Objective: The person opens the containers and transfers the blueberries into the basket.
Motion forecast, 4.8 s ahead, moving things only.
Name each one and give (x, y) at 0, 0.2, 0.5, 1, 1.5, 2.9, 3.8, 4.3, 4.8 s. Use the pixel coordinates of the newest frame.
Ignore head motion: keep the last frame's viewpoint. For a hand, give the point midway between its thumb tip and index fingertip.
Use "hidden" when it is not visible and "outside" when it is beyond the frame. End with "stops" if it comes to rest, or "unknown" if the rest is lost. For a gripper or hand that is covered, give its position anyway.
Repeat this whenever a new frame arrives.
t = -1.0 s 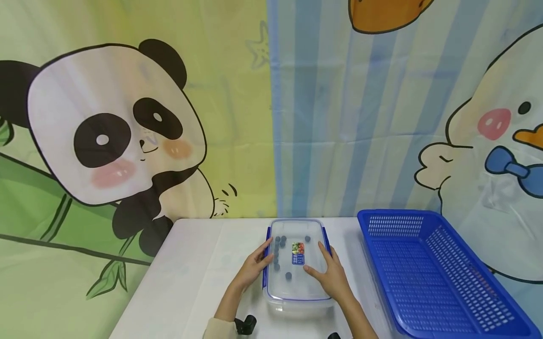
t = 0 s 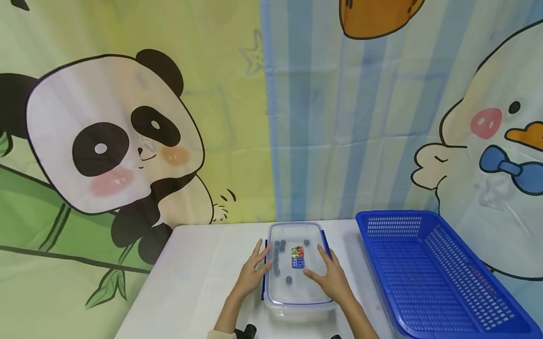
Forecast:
clear plastic lid with label: (298, 264) (298, 264) (298, 264) (298, 264) (298, 264) (298, 264) (298, 263) (299, 262) (283, 252)
left hand: (269, 255) (270, 255) (270, 255) (270, 255) (270, 255) (271, 256) (270, 256) (269, 254) (251, 247)
right hand: (310, 259) (313, 258) (320, 256) (323, 256) (323, 256) (322, 258) (322, 259) (322, 258) (307, 245)

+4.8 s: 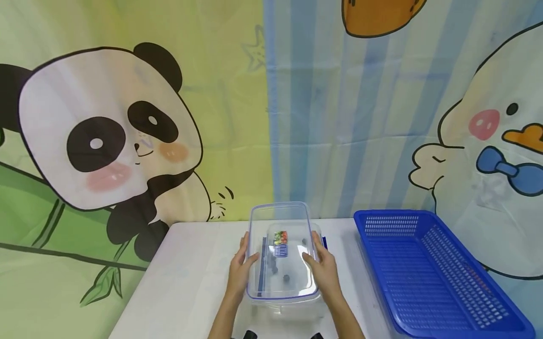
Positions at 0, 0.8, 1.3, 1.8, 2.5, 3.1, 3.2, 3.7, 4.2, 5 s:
clear plastic lid with label: (281, 250) (193, 284) (196, 289) stops
left hand: (249, 244) (161, 280) (166, 284) (170, 288) (188, 266) (262, 257) stops
right hand: (306, 244) (216, 275) (219, 279) (217, 282) (240, 274) (288, 261) (284, 266) (283, 271) (284, 274) (283, 279)

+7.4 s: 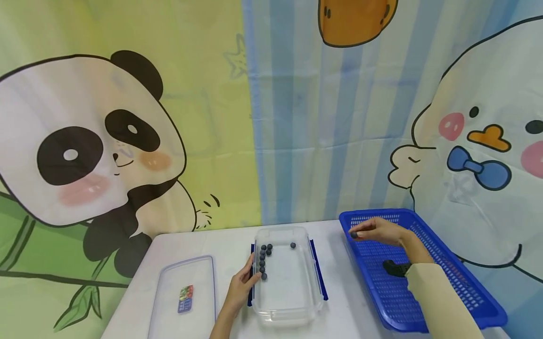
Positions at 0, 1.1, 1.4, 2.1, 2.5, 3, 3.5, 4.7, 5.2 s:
blueberry: (354, 234) (377, 264) (377, 265) (371, 270) hidden hidden hidden hidden hidden
right hand: (352, 236) (378, 267) (378, 267) (378, 267) (377, 251) (306, 214) (282, 228) (291, 243) (291, 245)

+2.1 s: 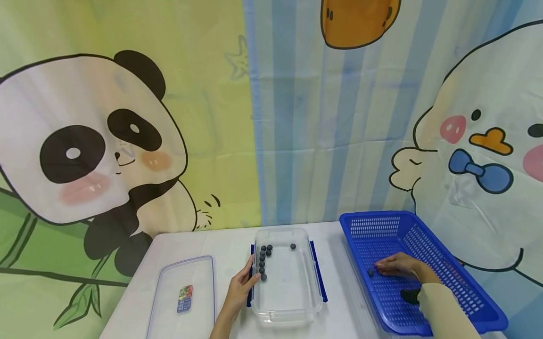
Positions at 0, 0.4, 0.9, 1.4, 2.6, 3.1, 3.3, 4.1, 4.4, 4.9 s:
right hand: (378, 269) (377, 253) (307, 215) (283, 229) (291, 244) stops

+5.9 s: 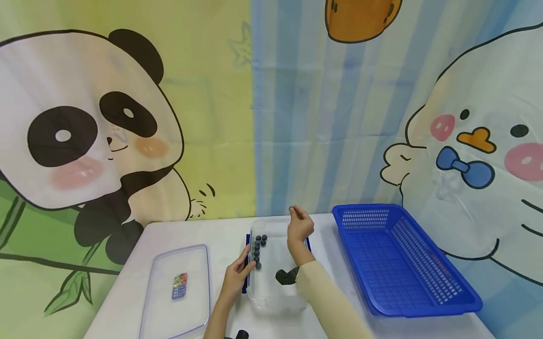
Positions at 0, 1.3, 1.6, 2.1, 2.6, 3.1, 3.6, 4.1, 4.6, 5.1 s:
blueberry: (292, 208) (367, 244) (366, 257) (363, 268) hidden hidden hidden hidden hidden hidden
right hand: (292, 207) (369, 243) (367, 257) (362, 269) (362, 272) (362, 265) (338, 234) (268, 246) (260, 262) (262, 261)

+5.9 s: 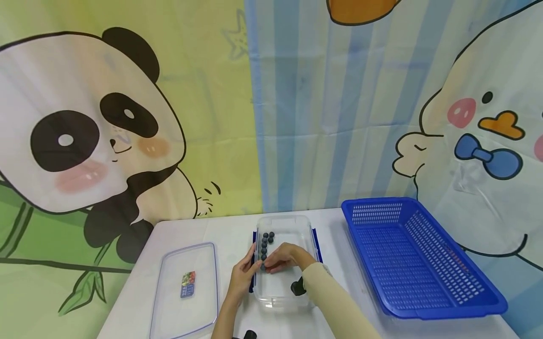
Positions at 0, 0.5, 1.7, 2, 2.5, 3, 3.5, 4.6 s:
blueberry: (264, 266) (264, 266) (319, 238) (357, 234) (381, 251) (382, 264) (377, 269) (377, 269)
right hand: (263, 266) (262, 268) (318, 237) (357, 236) (384, 253) (382, 264) (384, 264) (272, 241)

